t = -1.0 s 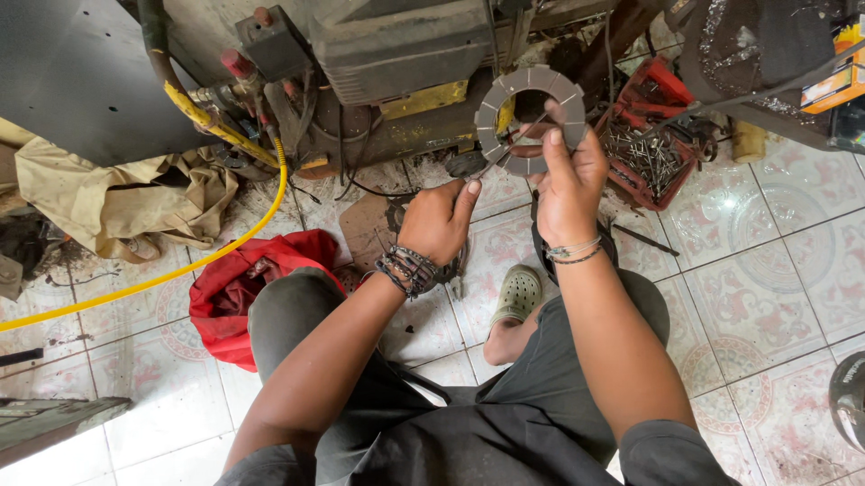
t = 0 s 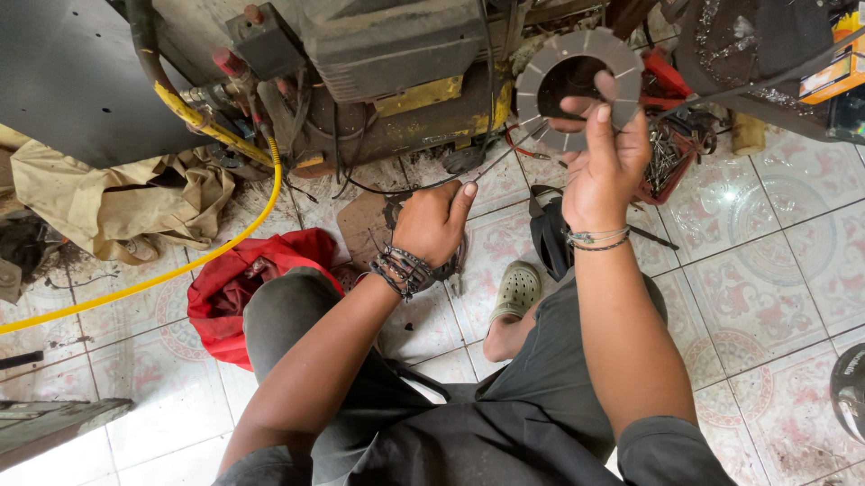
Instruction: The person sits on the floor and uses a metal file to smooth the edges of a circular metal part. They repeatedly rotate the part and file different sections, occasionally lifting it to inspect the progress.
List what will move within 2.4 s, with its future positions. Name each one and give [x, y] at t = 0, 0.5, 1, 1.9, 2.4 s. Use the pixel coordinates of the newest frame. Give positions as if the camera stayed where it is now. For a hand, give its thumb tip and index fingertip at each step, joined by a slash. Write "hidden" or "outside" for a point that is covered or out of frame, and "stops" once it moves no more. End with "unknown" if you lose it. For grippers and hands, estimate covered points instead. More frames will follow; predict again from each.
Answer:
slotted gray metal ring: [578, 89] [579, 92] [588, 90] [614, 87] [604, 89]
right hand: [603, 108]/[602, 80] [604, 111]/[604, 82] [612, 110]/[612, 81] [637, 108]/[639, 79] [628, 111]/[630, 81]

